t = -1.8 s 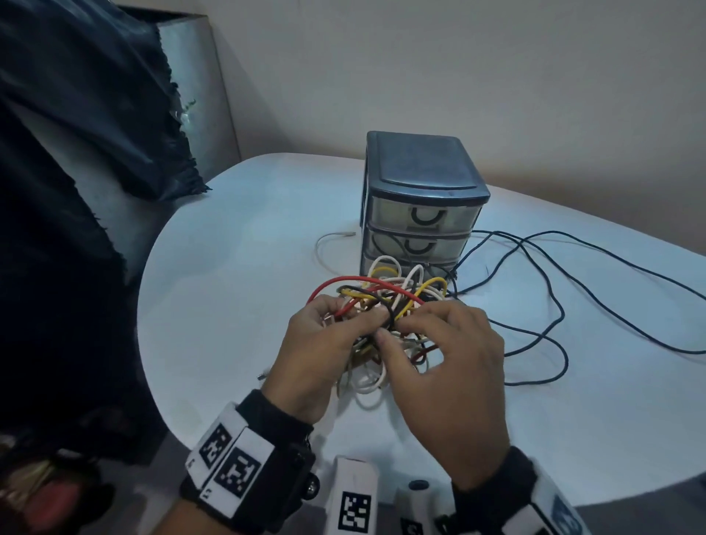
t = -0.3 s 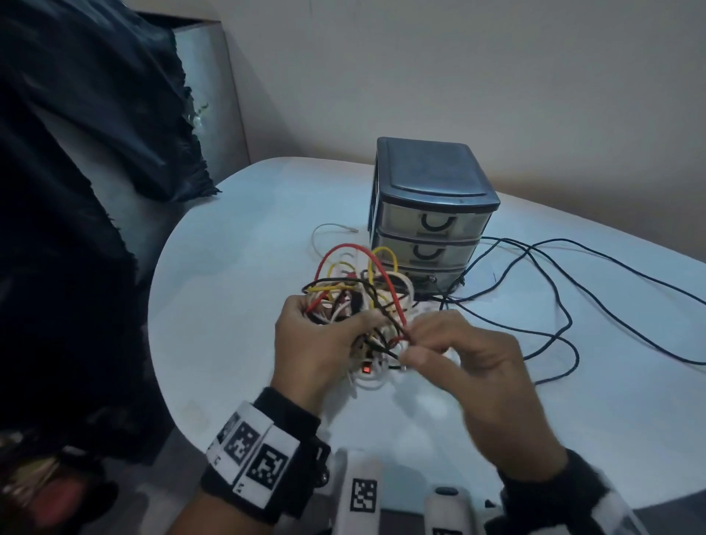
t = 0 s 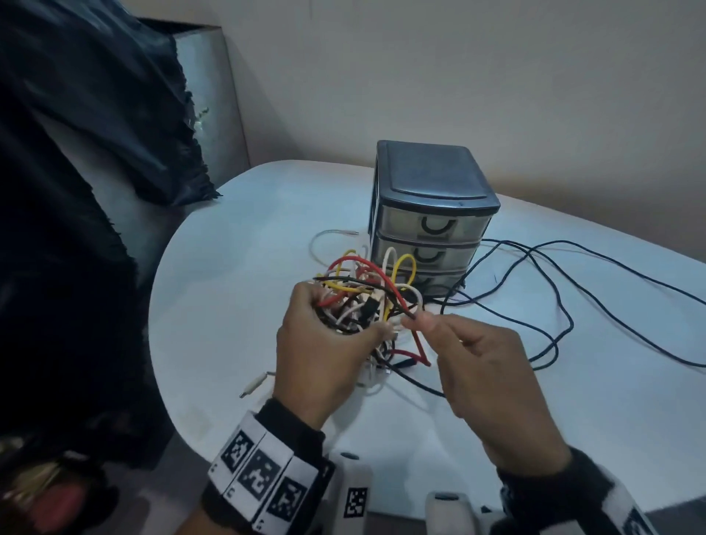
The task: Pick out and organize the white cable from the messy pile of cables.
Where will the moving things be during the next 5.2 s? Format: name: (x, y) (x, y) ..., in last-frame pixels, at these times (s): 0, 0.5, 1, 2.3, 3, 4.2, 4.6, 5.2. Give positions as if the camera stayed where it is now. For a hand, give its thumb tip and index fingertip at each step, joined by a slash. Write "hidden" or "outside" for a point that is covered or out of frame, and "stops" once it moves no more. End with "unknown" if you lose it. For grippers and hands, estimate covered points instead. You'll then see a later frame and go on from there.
tangled bundle of white, red and yellow cables: (364, 300) (383, 304) (298, 290) (299, 289) (318, 289) (326, 298) (339, 293) (348, 293)
black USB cable: (414, 320) (423, 358) (477, 328) (535, 281) (448, 334) (423, 343) (428, 318) (400, 330)
left hand: (400, 326)/(347, 298) (414, 343)/(364, 313) (322, 291)/(273, 279) (326, 292)/(276, 278) (353, 301)/(302, 279) (313, 294)/(303, 270) (333, 305)/(323, 267) (355, 308)/(329, 270)
right hand: (425, 315)/(397, 326) (413, 328)/(402, 358) (497, 375)/(503, 373) (561, 271)/(539, 277) (446, 302)/(448, 316) (424, 325)/(420, 315) (429, 320)/(421, 307) (391, 330)/(390, 342)

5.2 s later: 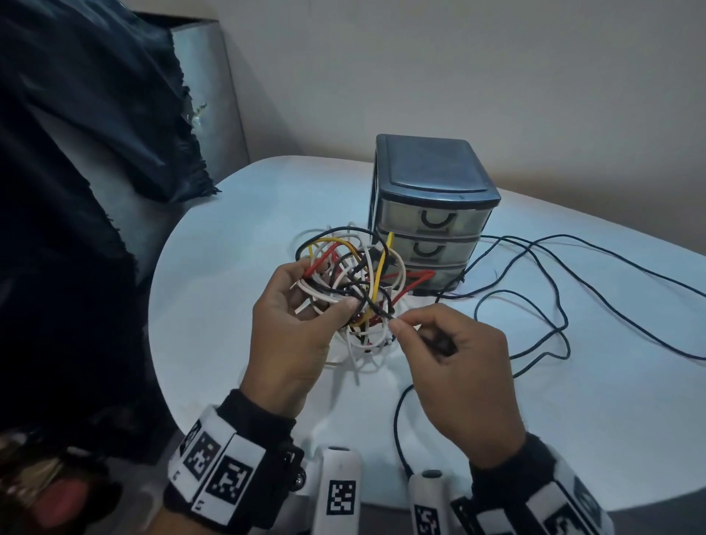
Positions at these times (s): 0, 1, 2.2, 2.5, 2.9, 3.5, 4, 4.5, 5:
tangled bundle of white, red and yellow cables: (347, 287) (356, 301) (314, 290) (313, 288) (355, 310) (341, 298) (364, 305) (331, 287) (325, 294)
black USB cable: (399, 324) (396, 326) (491, 310) (473, 358) (483, 379) (528, 339) stops
left hand: (354, 302)/(328, 264) (354, 290)/(337, 281) (301, 291)/(287, 274) (286, 250)/(296, 253) (349, 265)/(332, 276) (317, 289)/(321, 286) (316, 290)/(336, 278) (328, 290)/(353, 274) (320, 279)/(368, 278)
right hand: (391, 324)/(390, 336) (395, 333)/(381, 315) (507, 309)/(497, 316) (501, 283)/(514, 250) (463, 446)/(428, 412) (432, 286)/(425, 292) (428, 296)/(399, 291) (410, 312)/(406, 277) (380, 344)/(374, 343)

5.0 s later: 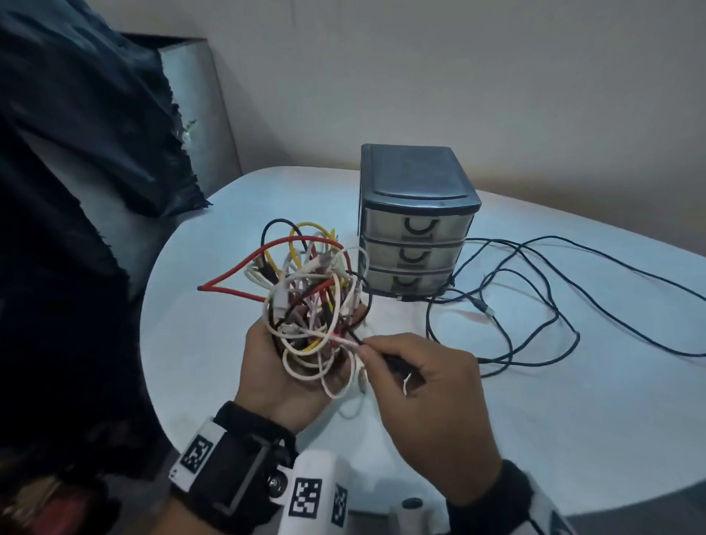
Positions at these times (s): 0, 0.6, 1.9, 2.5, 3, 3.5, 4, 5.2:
tangled bundle of white, red and yellow cables: (309, 303) (350, 316) (358, 342) (325, 316) (356, 331) (378, 339) (381, 341) (356, 304)
black USB cable: (370, 344) (411, 327) (485, 331) (382, 332) (357, 360) (368, 358) (373, 355) (382, 317)
left hand: (303, 289)/(351, 287) (352, 325)/(383, 343) (343, 342)/(355, 331) (326, 324)/(311, 290) (338, 317)/(350, 299) (332, 312)/(366, 321) (342, 309)/(368, 310) (374, 337)/(364, 291)
right hand: (362, 351)/(356, 350) (398, 321)/(391, 326) (534, 293)/(519, 288) (388, 336)/(376, 321) (411, 333)/(400, 325) (405, 336)/(389, 324) (421, 343)/(407, 327) (384, 325)/(376, 352)

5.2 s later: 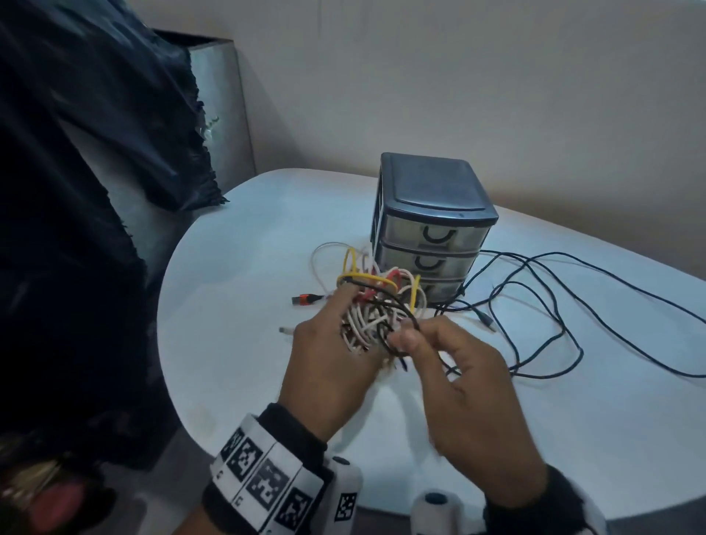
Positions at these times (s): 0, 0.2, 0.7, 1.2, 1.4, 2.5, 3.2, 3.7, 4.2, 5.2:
tangled bundle of white, red and yellow cables: (377, 307) (353, 294) (321, 283) (323, 284) (304, 277) (376, 325) (397, 321) (386, 344) (390, 342) (394, 339)
black USB cable: (406, 320) (400, 344) (458, 312) (383, 334) (437, 308) (432, 418) (450, 406) (463, 435) (448, 427) (458, 417)
left hand: (393, 339)/(387, 294) (370, 325)/(361, 279) (340, 311)/(326, 267) (351, 315)/(329, 272) (334, 306)/(305, 260) (319, 295)/(318, 283) (363, 312)/(369, 305) (376, 313)/(389, 307) (386, 322)/(383, 320) (387, 333)/(392, 314)
right hand: (408, 328)/(398, 354) (414, 354)/(422, 374) (479, 329)/(476, 333) (378, 352)/(382, 370) (479, 344)/(425, 327) (437, 327)/(418, 332) (462, 315)/(430, 309) (452, 330)/(442, 334) (455, 338)/(437, 321) (469, 313)/(466, 307)

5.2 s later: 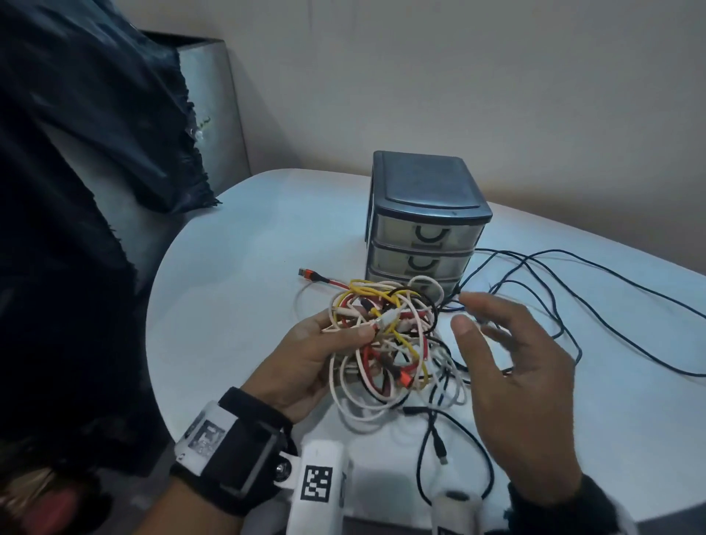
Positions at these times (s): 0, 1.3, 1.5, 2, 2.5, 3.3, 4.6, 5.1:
tangled bundle of white, red and yellow cables: (384, 342) (370, 317) (327, 309) (307, 301) (322, 296) (281, 289) (351, 302) (378, 341)
black USB cable: (452, 421) (386, 434) (382, 372) (399, 358) (383, 352) (534, 360) stops
thick black cable: hidden hidden hidden hidden hidden (409, 386) (416, 367) (423, 450)
left hand: (376, 336)/(382, 316) (391, 337)/(376, 331) (344, 314)/(328, 313) (323, 305)/(305, 306) (348, 306)/(325, 311) (304, 286)/(280, 285) (338, 315)/(345, 278) (357, 351)/(368, 309)
right hand: (458, 315)/(455, 308) (402, 342)/(402, 341) (388, 376)/(392, 385) (408, 364)/(412, 376) (358, 349)/(370, 359) (507, 320)/(547, 283) (408, 328)/(411, 355) (429, 332)/(424, 330)

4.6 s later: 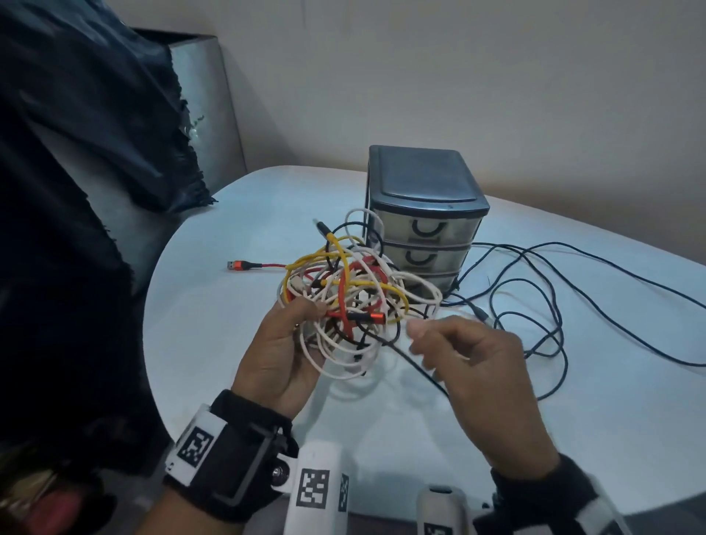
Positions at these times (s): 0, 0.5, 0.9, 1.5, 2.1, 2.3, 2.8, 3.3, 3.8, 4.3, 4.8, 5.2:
tangled bundle of white, red and yellow cables: (347, 298) (375, 337) (366, 350) (340, 316) (310, 305) (311, 302) (354, 313) (359, 327) (349, 328) (360, 338) (350, 320) (347, 317)
thick black cable: (414, 362) (422, 445) (436, 442) (422, 384) (390, 362) (375, 366) (401, 421) (391, 441) (408, 414) (413, 421) (392, 426) (385, 432)
left hand: (335, 312)/(342, 274) (354, 347)/(366, 305) (365, 346)/(367, 326) (330, 304)/(334, 291) (303, 284)/(304, 272) (296, 288)/(310, 274) (328, 295)/(352, 288) (352, 318)/(369, 310) (337, 323)/(343, 325) (350, 330)/(366, 307) (327, 302)/(345, 275) (322, 320)/(346, 289)
right hand: (405, 323)/(408, 350) (427, 327)/(421, 325) (500, 307)/(489, 315) (418, 336)/(434, 357) (407, 378)/(409, 396) (382, 367)/(388, 404) (387, 333)/(380, 331) (404, 333)/(389, 331) (449, 318)/(440, 331) (473, 305)/(461, 322) (424, 351)/(402, 344) (450, 320)/(429, 333)

